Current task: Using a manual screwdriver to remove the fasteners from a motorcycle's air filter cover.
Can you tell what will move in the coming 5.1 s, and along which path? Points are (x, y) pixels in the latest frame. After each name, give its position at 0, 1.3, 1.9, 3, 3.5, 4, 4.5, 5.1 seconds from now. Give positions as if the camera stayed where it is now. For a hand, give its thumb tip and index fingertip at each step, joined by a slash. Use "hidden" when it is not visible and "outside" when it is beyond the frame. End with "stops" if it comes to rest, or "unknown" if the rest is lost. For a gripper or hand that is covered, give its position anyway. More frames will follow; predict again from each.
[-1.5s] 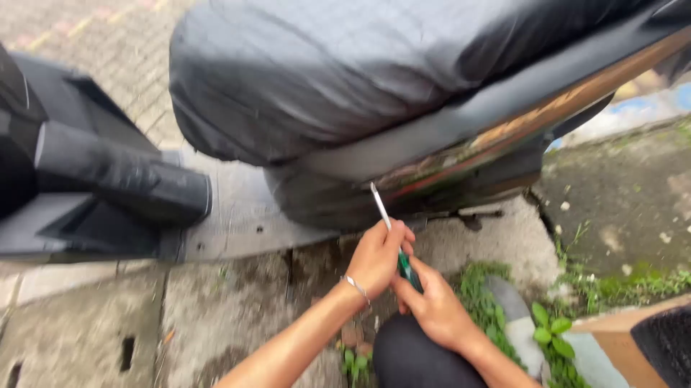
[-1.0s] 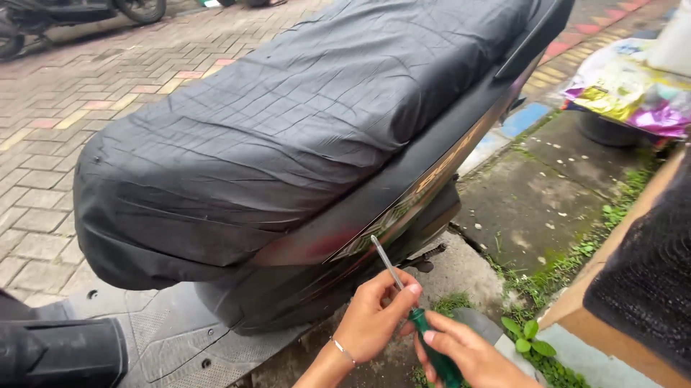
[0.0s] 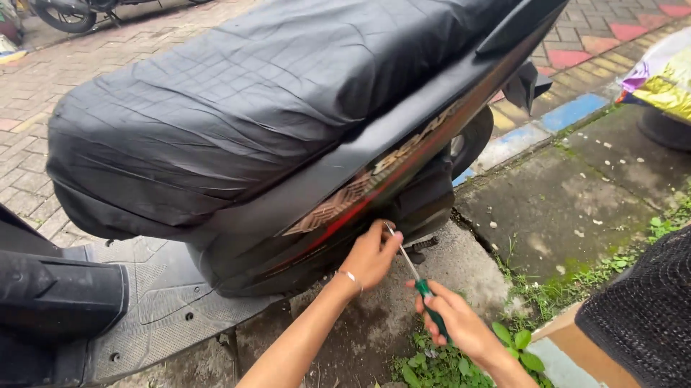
green-handled screwdriver: (422, 286) (484, 212) (487, 212) (485, 218) (482, 217) stops
left hand: (400, 235)/(396, 231) (442, 171)/(451, 160) (446, 170)/(444, 162) (442, 173)/(450, 164) stops
right hand: (427, 295)/(407, 284) (492, 221)/(475, 225) (496, 218)/(480, 226) (491, 224)/(483, 238) (489, 227)/(481, 238) (488, 218)/(480, 227) (495, 221)/(473, 219) (487, 218)/(477, 228)

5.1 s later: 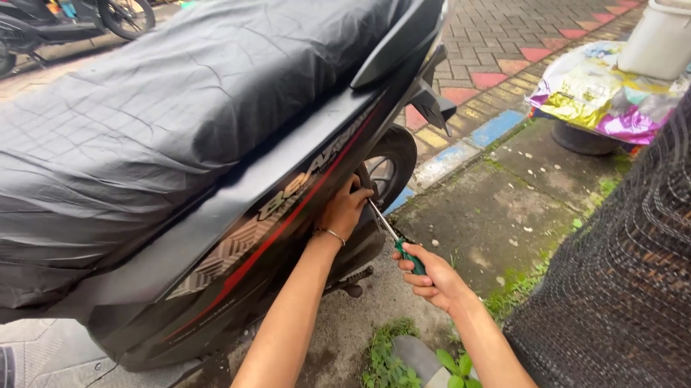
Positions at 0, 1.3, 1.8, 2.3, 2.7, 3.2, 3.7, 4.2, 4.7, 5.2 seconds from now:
right hand: (404, 245)/(396, 256) (395, 251)/(405, 248) (402, 247)/(403, 244) (398, 255)/(403, 237) (399, 250)/(399, 230) (405, 249)/(400, 240) (399, 248)/(402, 231) (411, 242)/(400, 249) (405, 249)/(408, 241) (416, 245)/(399, 240)

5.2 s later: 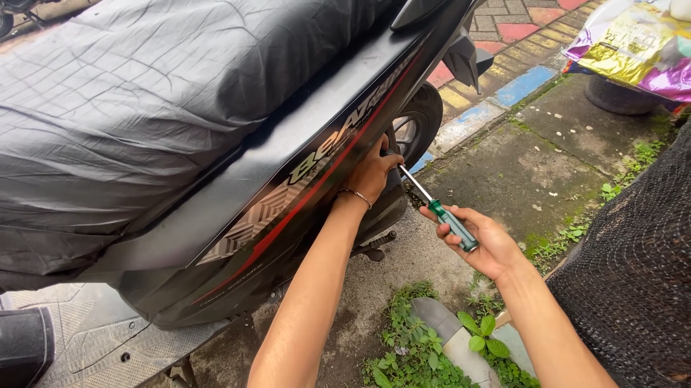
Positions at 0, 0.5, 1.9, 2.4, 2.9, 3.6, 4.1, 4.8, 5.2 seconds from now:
right hand: (451, 209)/(430, 204) (450, 198)/(439, 215) (441, 220)/(446, 215) (457, 215)/(452, 205) (446, 220)/(442, 199) (446, 219)/(449, 207) (449, 215)/(446, 203) (460, 212)/(452, 197) (444, 221)/(451, 197)

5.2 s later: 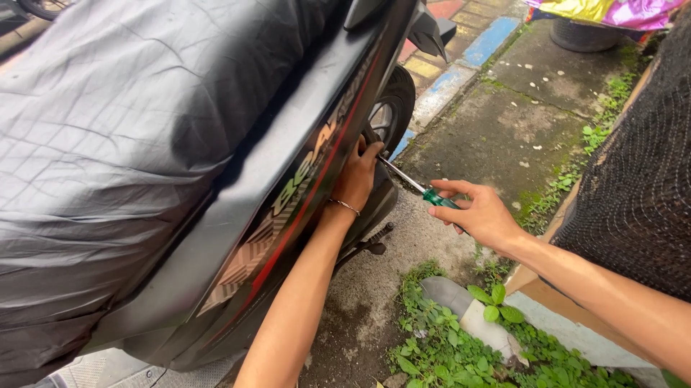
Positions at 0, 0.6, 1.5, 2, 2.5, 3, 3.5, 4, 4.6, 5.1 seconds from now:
left hand: (375, 161)/(381, 146) (377, 161)/(384, 149) (375, 160)/(383, 155) (379, 158)/(382, 157) (378, 157)/(384, 149) (382, 146)/(372, 135) (383, 160)/(380, 149) (381, 160)/(378, 148) (380, 160)/(381, 148) (389, 165)/(391, 162)
right hand: (433, 212)/(435, 185) (441, 199)/(432, 191) (436, 211)/(421, 193) (426, 214)/(426, 186) (434, 203)/(427, 189) (433, 204)/(430, 196) (429, 215)/(426, 192) (440, 199)/(434, 190) (431, 212)/(430, 187) (432, 210)/(430, 182)

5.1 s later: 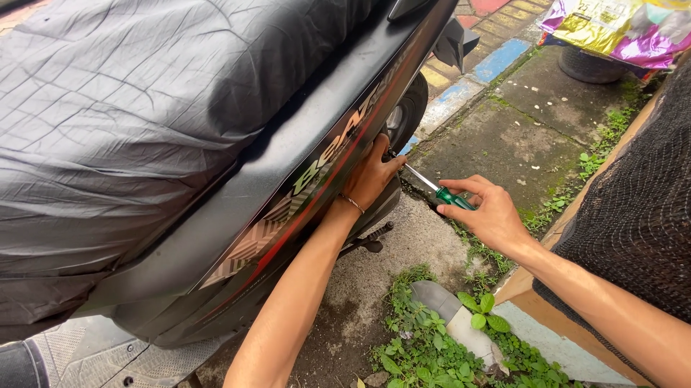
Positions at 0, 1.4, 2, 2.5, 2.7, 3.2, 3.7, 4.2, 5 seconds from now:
left hand: (401, 162)/(403, 160) (383, 154)/(386, 145) (380, 149)/(380, 148) (382, 148)/(381, 150) (381, 150)/(383, 146) (383, 155)/(385, 147) (387, 156)/(397, 145) (392, 156)/(400, 146) (396, 161)/(400, 155)
right hand: (443, 209)/(443, 182) (449, 210)/(448, 188) (446, 213)/(445, 189) (455, 203)/(452, 187) (455, 205)/(455, 192) (454, 191)/(442, 204) (456, 199)/(446, 190) (439, 204)/(445, 192) (452, 198)/(441, 194)

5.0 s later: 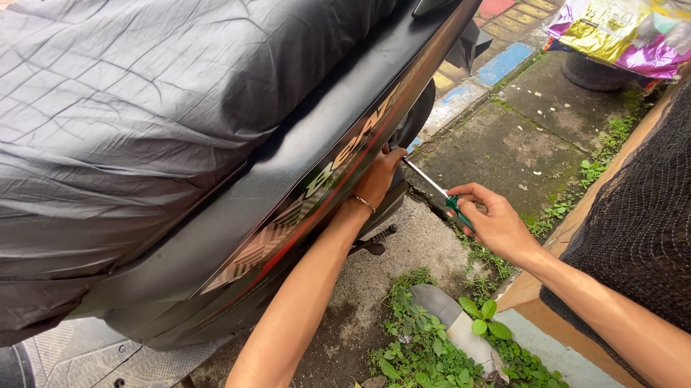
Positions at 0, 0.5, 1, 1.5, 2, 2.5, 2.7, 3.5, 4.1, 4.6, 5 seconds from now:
right hand: (464, 202)/(451, 197) (461, 203)/(451, 193) (458, 207)/(458, 198) (460, 213)/(452, 194) (466, 212)/(455, 192) (462, 219)/(446, 208) (459, 222)/(444, 197) (457, 216)/(451, 206) stops

